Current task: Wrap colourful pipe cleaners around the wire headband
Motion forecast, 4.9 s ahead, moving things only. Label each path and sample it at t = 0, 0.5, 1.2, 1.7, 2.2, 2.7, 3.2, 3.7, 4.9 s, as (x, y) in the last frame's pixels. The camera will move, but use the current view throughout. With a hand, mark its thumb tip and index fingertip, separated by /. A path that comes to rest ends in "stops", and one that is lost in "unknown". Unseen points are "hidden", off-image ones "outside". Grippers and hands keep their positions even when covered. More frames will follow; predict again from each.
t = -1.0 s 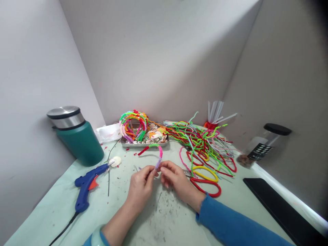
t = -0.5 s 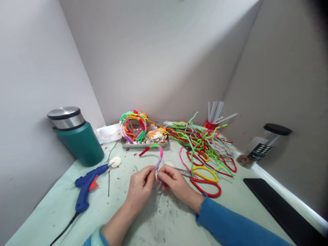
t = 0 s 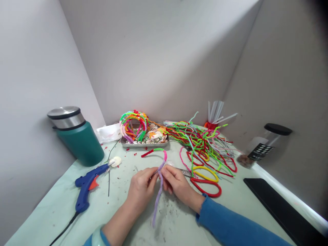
light purple pipe cleaner: (160, 190) (157, 189) (153, 162) (160, 170) (160, 174) (164, 185) (155, 186) (153, 172) (162, 171)
right hand: (163, 170)/(163, 182) (163, 165)/(166, 174) (165, 163)/(166, 173) (165, 165)/(166, 174) (163, 166)/(164, 173) (161, 173)/(163, 183) (163, 171)/(164, 183) (164, 166)/(166, 174) (166, 164)/(167, 171)

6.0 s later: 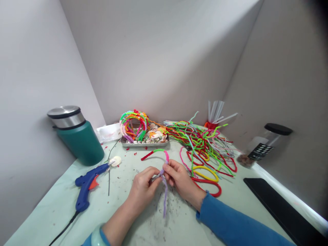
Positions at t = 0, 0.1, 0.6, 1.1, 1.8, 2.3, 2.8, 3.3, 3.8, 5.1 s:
light purple pipe cleaner: (166, 187) (167, 187) (155, 169) (159, 166) (163, 168) (162, 171) (162, 179) (165, 181) (157, 171) (163, 169)
left hand: (160, 177)/(163, 178) (160, 177)/(162, 177) (160, 174)/(159, 184) (158, 175)/(162, 172) (158, 175)/(165, 167) (159, 174)/(162, 174) (155, 178)/(161, 175) (159, 176)/(161, 175) (160, 175)/(160, 181) (159, 175)/(163, 169)

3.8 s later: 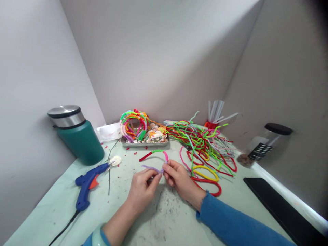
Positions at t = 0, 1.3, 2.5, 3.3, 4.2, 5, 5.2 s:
light purple pipe cleaner: (157, 170) (163, 168) (163, 177) (158, 172) (162, 168) (162, 173) (161, 173)
left hand: (160, 175)/(160, 181) (159, 174)/(163, 169) (160, 177)/(161, 175) (160, 173)/(159, 181) (158, 175)/(164, 166) (158, 174)/(163, 173) (155, 177)/(161, 173)

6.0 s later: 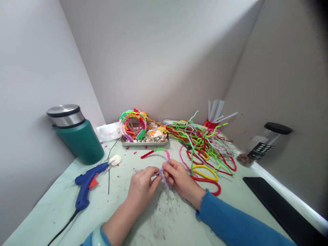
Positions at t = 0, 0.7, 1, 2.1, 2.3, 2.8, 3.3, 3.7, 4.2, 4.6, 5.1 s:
light purple pipe cleaner: (162, 175) (160, 171) (162, 167) (161, 169) (161, 170) (161, 171) (160, 172) (161, 173) (161, 171) (161, 170) (164, 166)
left hand: (160, 175)/(160, 173) (160, 173)/(160, 180) (158, 173)/(159, 169) (158, 173)/(161, 168) (158, 173)/(161, 168) (158, 172)/(160, 174) (155, 176)/(160, 175) (159, 176)/(159, 176) (160, 173)/(161, 177) (158, 171)/(159, 179) (157, 173)/(163, 166)

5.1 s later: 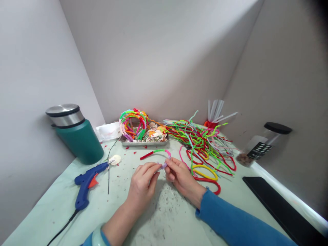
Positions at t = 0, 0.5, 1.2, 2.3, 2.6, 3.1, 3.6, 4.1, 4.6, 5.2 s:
left hand: (157, 173)/(163, 166) (157, 172)/(163, 167) (158, 174)/(162, 177) (159, 176)/(159, 176) (160, 177)/(159, 176) (161, 175)/(161, 175) (160, 172)/(161, 181) (159, 172)/(160, 181) (159, 172)/(161, 175) (158, 174)/(164, 168)

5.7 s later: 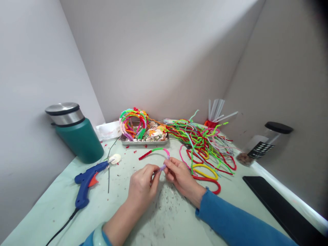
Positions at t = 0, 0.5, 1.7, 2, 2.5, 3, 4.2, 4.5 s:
wire headband with red, green and pink wrapping: (166, 150) (165, 149) (160, 147) (158, 145) (158, 146) (160, 147) (157, 150) (156, 150)
left hand: (159, 173)/(160, 172) (159, 174)/(161, 174) (158, 174)/(160, 173) (158, 175)/(158, 181) (160, 175)/(161, 182) (160, 174)/(162, 180) (159, 173)/(159, 180) (159, 173)/(158, 181)
right hand: (166, 160)/(168, 167) (166, 162)/(167, 168) (164, 161)/(163, 165) (164, 163)/(161, 164) (164, 162)/(161, 164) (164, 162)/(162, 165) (166, 163)/(164, 155) (176, 150)/(173, 151)

